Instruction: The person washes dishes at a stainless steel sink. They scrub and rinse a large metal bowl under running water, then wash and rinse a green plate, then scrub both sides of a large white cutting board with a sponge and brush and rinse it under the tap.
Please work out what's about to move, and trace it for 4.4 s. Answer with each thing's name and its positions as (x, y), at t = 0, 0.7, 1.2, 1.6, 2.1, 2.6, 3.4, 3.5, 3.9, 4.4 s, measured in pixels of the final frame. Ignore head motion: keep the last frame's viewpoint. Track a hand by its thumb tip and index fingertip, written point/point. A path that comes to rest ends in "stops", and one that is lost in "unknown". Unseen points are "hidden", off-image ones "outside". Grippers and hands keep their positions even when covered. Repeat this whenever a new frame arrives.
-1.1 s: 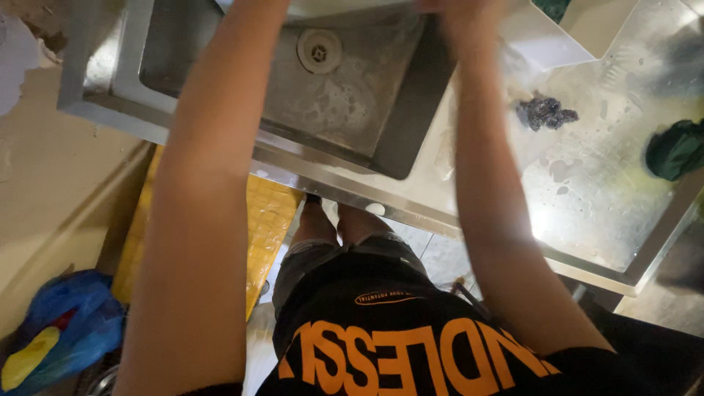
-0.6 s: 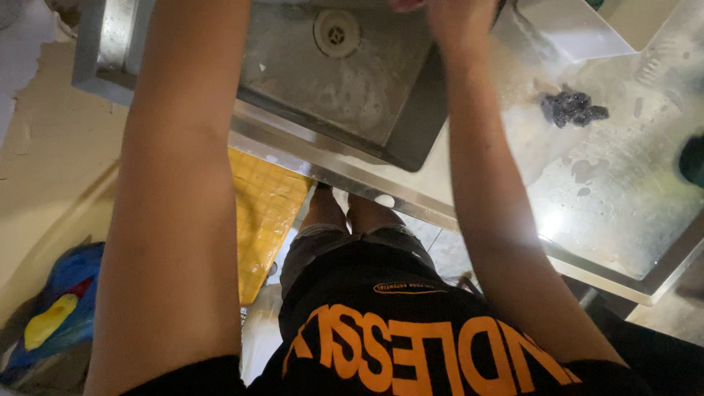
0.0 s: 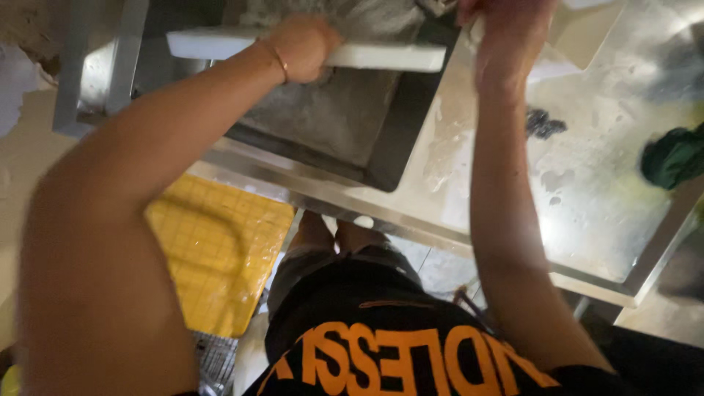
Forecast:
large white cutting board: (308, 51) (277, 82) (243, 113) (253, 72) (249, 98) (245, 110) (238, 88) (234, 89) (232, 103) (260, 102)
left hand: (320, 60)/(327, 44) (259, 82)/(279, 74) (140, 116)/(162, 92) (139, 105)/(135, 67) (191, 165)/(174, 130) (162, 157)/(143, 109) (149, 132)/(124, 86) (141, 134)/(115, 89) (142, 150)/(112, 98) (206, 137)/(169, 102)
right hand: outside (367, 63)/(362, 65) (307, 73)/(300, 88) (384, 45)/(373, 41) outside (367, 43)/(357, 1) (383, 48)/(373, 34) (378, 64)/(374, 35) (374, 24)/(353, 26) (336, 84)/(371, 14)

